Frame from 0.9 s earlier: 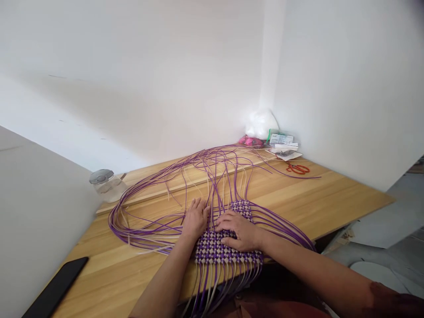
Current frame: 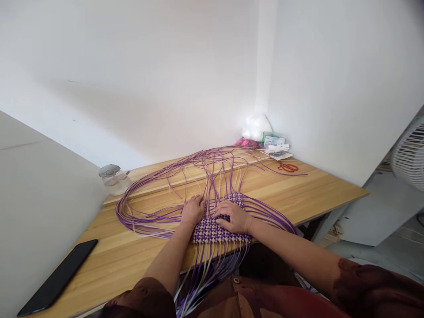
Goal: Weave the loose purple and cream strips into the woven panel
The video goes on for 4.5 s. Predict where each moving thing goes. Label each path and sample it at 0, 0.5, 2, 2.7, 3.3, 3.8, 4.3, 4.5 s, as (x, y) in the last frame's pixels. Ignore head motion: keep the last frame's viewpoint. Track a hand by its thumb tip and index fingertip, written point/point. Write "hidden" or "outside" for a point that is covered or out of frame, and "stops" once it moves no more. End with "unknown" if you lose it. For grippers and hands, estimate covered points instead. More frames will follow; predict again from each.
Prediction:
left hand: (203, 201)/(205, 197) (203, 201)/(204, 197) (194, 197)/(196, 195) (198, 198)/(196, 199) (199, 200)/(196, 198) (197, 198)/(195, 197) (185, 198)/(180, 195) (189, 200)/(184, 197)
right hand: (218, 221)/(214, 219) (220, 215)/(223, 219) stops

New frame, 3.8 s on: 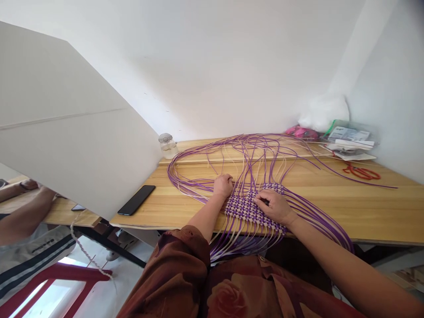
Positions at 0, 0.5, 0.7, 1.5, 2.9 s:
left hand: (232, 178)/(231, 176) (222, 175)/(217, 172) (224, 177)/(220, 174) (209, 178)/(209, 179) (209, 179)/(208, 179)
right hand: (255, 199)/(256, 203) (256, 199)/(257, 203) (257, 199)/(259, 204) (256, 198)/(259, 203) (252, 220)/(249, 204)

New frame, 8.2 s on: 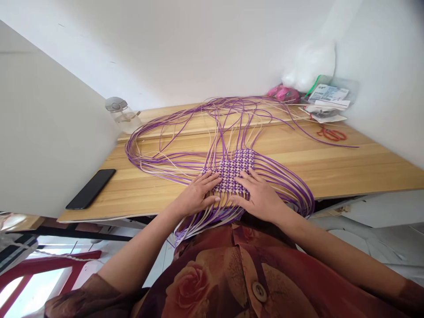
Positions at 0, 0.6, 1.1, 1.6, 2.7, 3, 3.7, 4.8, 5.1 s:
purple and cream woven panel with loose strip ends: (229, 174) (229, 176) (230, 180) (231, 179) (230, 181) (230, 181) (232, 182) stops
left hand: (220, 198)/(223, 179) (228, 217)/(224, 184) (225, 223)/(227, 189) (215, 197)/(223, 181) (211, 215)/(223, 187) (209, 221)/(223, 186) (218, 187)/(224, 185) (216, 211)/(226, 185) (226, 211)/(229, 186)
right hand: (232, 200)/(235, 179) (238, 206)/(236, 182) (243, 206)/(238, 186) (238, 209)/(238, 184) (232, 208)/(238, 184) (232, 207)/(238, 184) (196, 210)/(196, 210) (196, 234)/(185, 223) (213, 227)/(205, 228)

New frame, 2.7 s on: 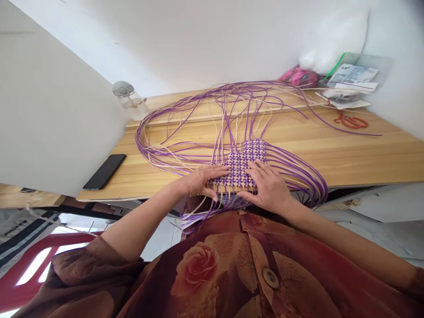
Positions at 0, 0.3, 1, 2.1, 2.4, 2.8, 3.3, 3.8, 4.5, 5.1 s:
left hand: (219, 200)/(231, 173) (216, 205)/(231, 172) (226, 172)/(232, 171) (224, 196)/(234, 171) (234, 196)/(237, 172) (235, 196)/(238, 172) (232, 190)/(240, 174) (236, 196)/(240, 172) (237, 195)/(240, 171) (239, 196)/(239, 170)
right hand: (240, 193)/(247, 171) (240, 193)/(247, 170) (204, 194)/(204, 194) (204, 217)/(193, 207) (220, 212)/(212, 212) (262, 213)/(253, 214) (237, 199)/(227, 198) (226, 205)/(222, 204) (231, 204)/(221, 208) (230, 200)/(228, 202)

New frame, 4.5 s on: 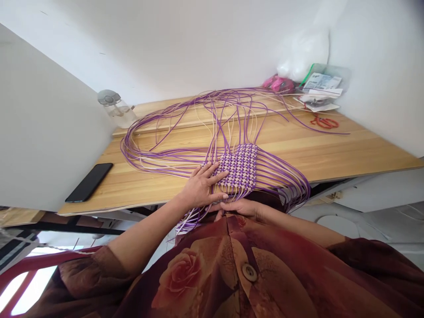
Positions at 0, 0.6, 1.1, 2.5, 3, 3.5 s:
left hand: (226, 196)/(227, 173) (227, 197)/(227, 172) (221, 186)/(226, 172) (224, 198)/(226, 171) unknown
right hand: (220, 205)/(211, 210) (218, 201)/(217, 203) (217, 201)/(208, 208) (214, 209)/(214, 211) (225, 203)/(225, 206) (226, 201)/(222, 204)

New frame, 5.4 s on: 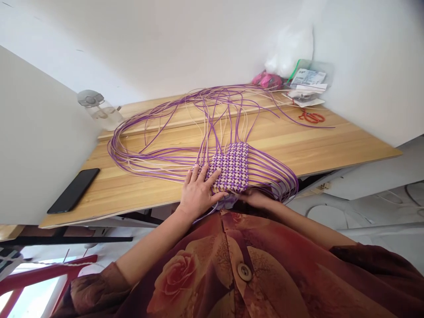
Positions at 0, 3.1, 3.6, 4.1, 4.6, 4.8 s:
left hand: (226, 194)/(220, 170) (200, 196)/(210, 174) (205, 200)/(210, 179) (201, 198)/(211, 179) (202, 202)/(206, 176) (199, 202)/(204, 175)
right hand: (234, 192)/(234, 192) (206, 203)/(202, 203) unknown

